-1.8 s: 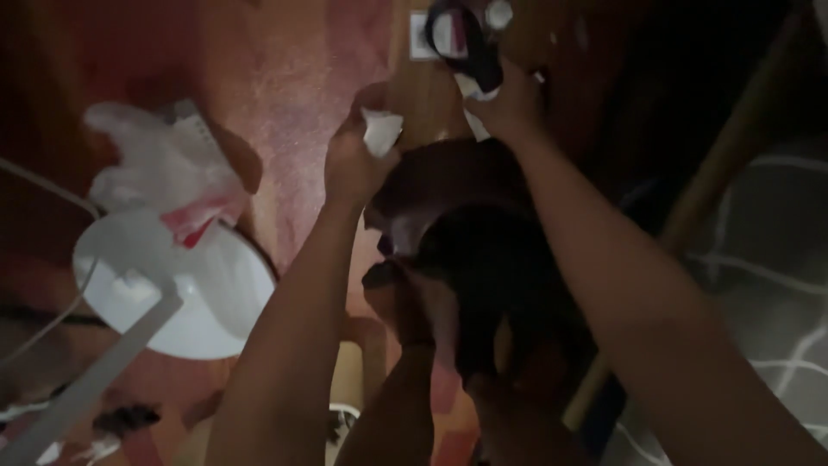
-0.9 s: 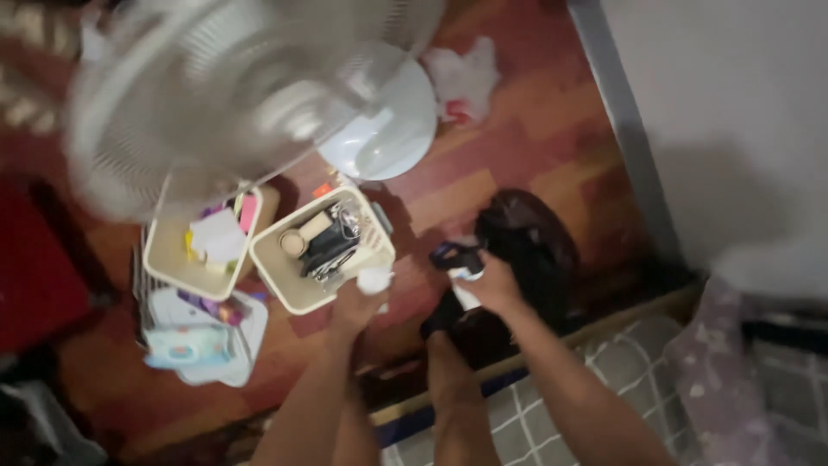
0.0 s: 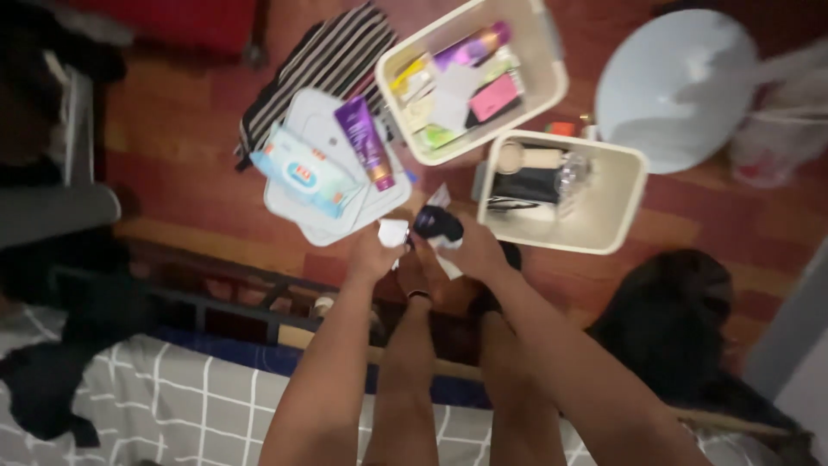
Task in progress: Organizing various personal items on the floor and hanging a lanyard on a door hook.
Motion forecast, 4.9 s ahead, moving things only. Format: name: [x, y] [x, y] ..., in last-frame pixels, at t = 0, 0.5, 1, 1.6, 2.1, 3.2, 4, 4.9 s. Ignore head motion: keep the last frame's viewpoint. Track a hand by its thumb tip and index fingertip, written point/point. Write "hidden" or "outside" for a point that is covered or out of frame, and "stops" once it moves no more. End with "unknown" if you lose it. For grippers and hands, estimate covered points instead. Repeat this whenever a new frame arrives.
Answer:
translucent plastic bag with red print: [780, 136] [780, 136] [780, 136] [780, 136] [780, 136] [780, 136] [741, 142] [775, 252]
black lanyard with cards: [437, 225] [402, 184] [434, 172] stops
crumpled white tissue: [392, 234] [373, 205] [372, 205] hidden hidden hidden hidden hidden
printed card in clear sleeve: [757, 145] [757, 145] [757, 145] [757, 145] [757, 145] [757, 145] [757, 145] [719, 132]
left hand: [406, 247]/[394, 227] [390, 214]/[377, 213] [373, 211]/[357, 197] [487, 204]/[486, 185] [591, 246]/[588, 232] [774, 307]/[769, 300] [725, 158]/[750, 124] [716, 148]/[739, 109]
right hand: [438, 251]/[448, 224] [400, 212]/[404, 182] [430, 218]/[436, 186] [617, 278]/[627, 257] [661, 371]/[656, 369] [737, 375]/[730, 369] [729, 231]/[728, 227] [793, 261]/[791, 257]

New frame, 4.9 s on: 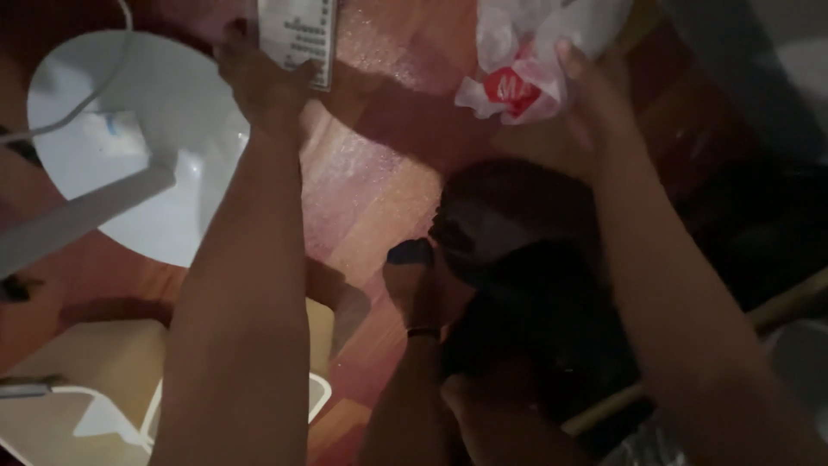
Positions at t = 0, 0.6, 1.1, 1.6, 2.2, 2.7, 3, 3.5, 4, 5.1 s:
translucent plastic bag with red print: [537, 54] [440, 111] [472, 126] [490, 120] [495, 113] [416, 273] outside outside outside outside
printed card in clear sleeve: [296, 36] [435, 51] [507, 90] [527, 82] [535, 71] hidden hidden hidden hidden outside
white cotton swab: hidden hidden hidden [722, 153] [733, 148] [601, 320] outside outside outside hidden
left hand: [313, 67]/[237, 29] [418, 128]/[404, 105] [473, 142]/[458, 127] [498, 134]/[478, 114] [500, 131]/[486, 110] [403, 318]/[409, 286] outside outside outside outside
right hand: [563, 45]/[574, 13] [470, 137]/[488, 105] [595, 182]/[595, 170] [602, 175]/[598, 174] [674, 162]/[678, 172] [587, 305]/[583, 288] outside/[480, 458] outside outside [242, 465]/[241, 453]

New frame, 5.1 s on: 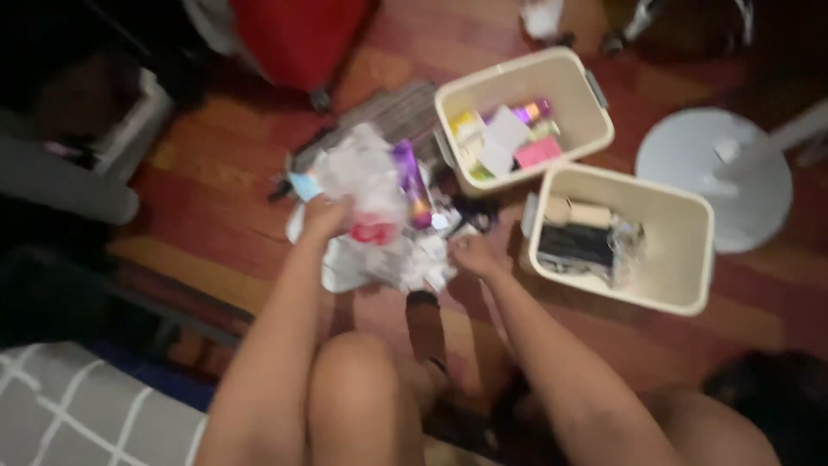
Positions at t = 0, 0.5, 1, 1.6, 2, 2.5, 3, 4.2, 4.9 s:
translucent plastic bag with red print: [361, 188] [380, 159] [431, 161] [441, 172] [442, 158] [494, 177] [527, 158] [499, 155] [523, 174]
crumpled white tissue: [424, 259] [431, 255] [461, 158] outside [491, 19] stops
left hand: [352, 199]/[340, 213] [372, 171]/[348, 172] [416, 170]/[389, 161] [416, 173]/[406, 165] [430, 162]/[407, 142] [457, 176]/[462, 155] [417, 132]/[429, 136] [415, 105]/[411, 109] [496, 130]/[486, 115]
right hand: [447, 248]/[447, 244] [418, 278]/[423, 264] [479, 191]/[469, 183] [521, 5]/outside [498, 109]/[488, 83] [536, 179]/[539, 166] [609, 169]/[604, 165] [591, 143]/[583, 153] [567, 141]/[590, 117]

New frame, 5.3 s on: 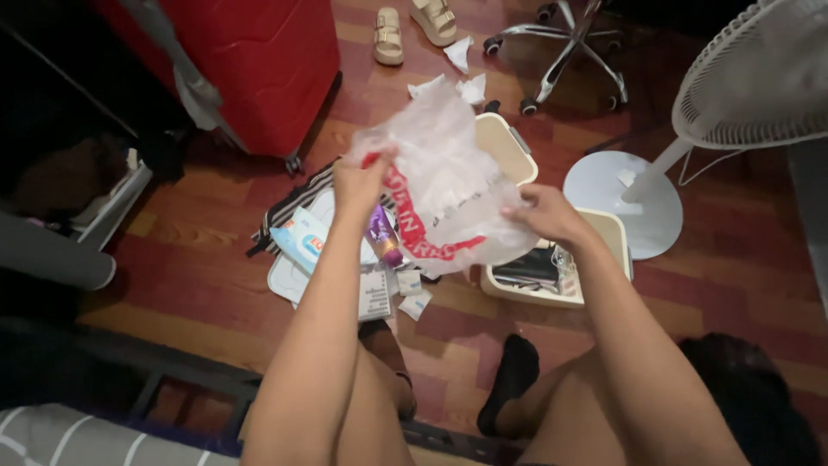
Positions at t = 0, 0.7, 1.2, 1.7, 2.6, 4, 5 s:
translucent plastic bag with red print: [440, 184] [469, 127] [525, 125] [527, 182] [434, 153] [460, 200] [462, 249]
left hand: [392, 153]/[388, 163] [434, 190]/[417, 157] [449, 204]/[428, 162] [443, 226]/[433, 181] [334, 153]/[342, 158] [394, 178]/[402, 169] [425, 205]/[422, 191]
right hand: [506, 215]/[517, 201] [537, 203]/[536, 186] [554, 159]/[549, 158] [568, 157]/[563, 164] [503, 200]/[494, 209] [544, 181]/[546, 165] [523, 172]/[525, 164]

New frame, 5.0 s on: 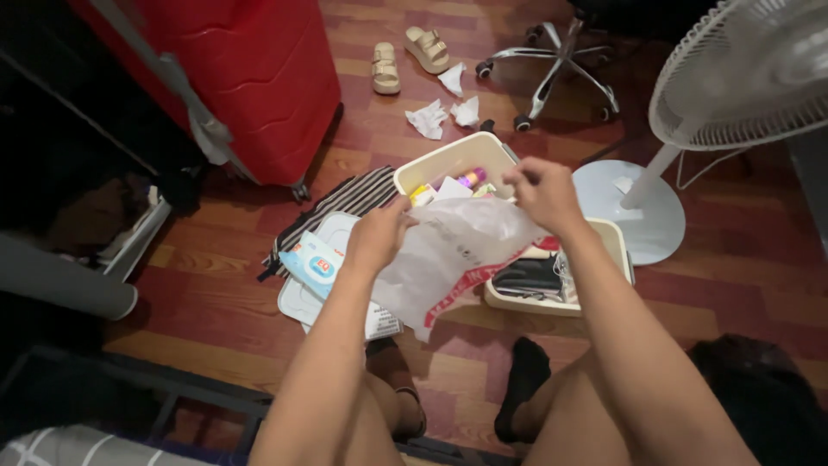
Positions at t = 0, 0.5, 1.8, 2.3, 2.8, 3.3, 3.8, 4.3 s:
translucent plastic bag with red print: [453, 256] [452, 251] [445, 224] [495, 277] [478, 258] [476, 256] [480, 256] [486, 276]
left hand: [415, 216]/[411, 203] [408, 218]/[400, 210] [397, 210]/[394, 209] [439, 250]/[434, 248] [424, 251]/[421, 241] [430, 235]/[409, 218] [445, 233]/[449, 223] [443, 261]/[448, 279]
right hand: [506, 181]/[508, 173] [504, 175]/[502, 171] [494, 217]/[492, 215] [560, 275]/[560, 274] [514, 277]/[508, 257] [492, 288]/[488, 256] [491, 293]/[485, 258] [496, 298]/[487, 261]

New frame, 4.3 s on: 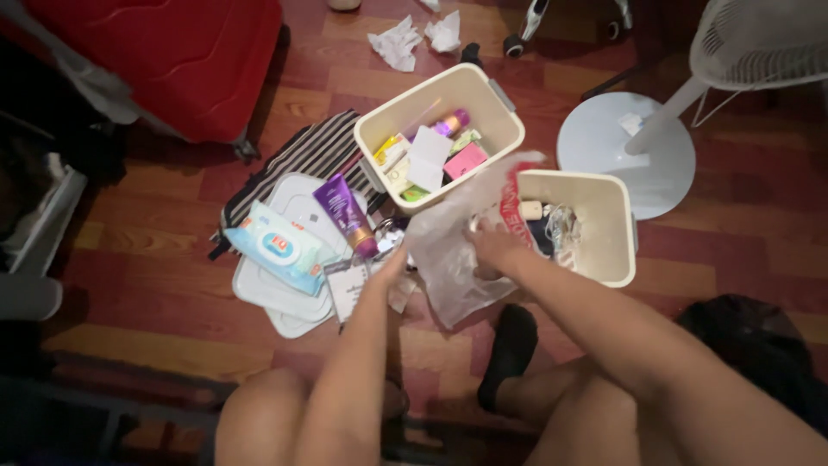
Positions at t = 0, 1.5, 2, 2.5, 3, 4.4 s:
translucent plastic bag with red print: [466, 246] [466, 254] [441, 180] [417, 165] [454, 177] [405, 108]
left hand: [415, 232]/[423, 248] [399, 230]/[397, 237] [365, 171]/[345, 178] [385, 196]/[386, 188] [385, 200]/[403, 180] [375, 147]/[360, 130]
right hand: [477, 274]/[466, 229] [511, 225]/[528, 215] [507, 169]/[512, 170] [466, 140]/[511, 68] [491, 185]/[478, 163] [486, 117]/[473, 115]

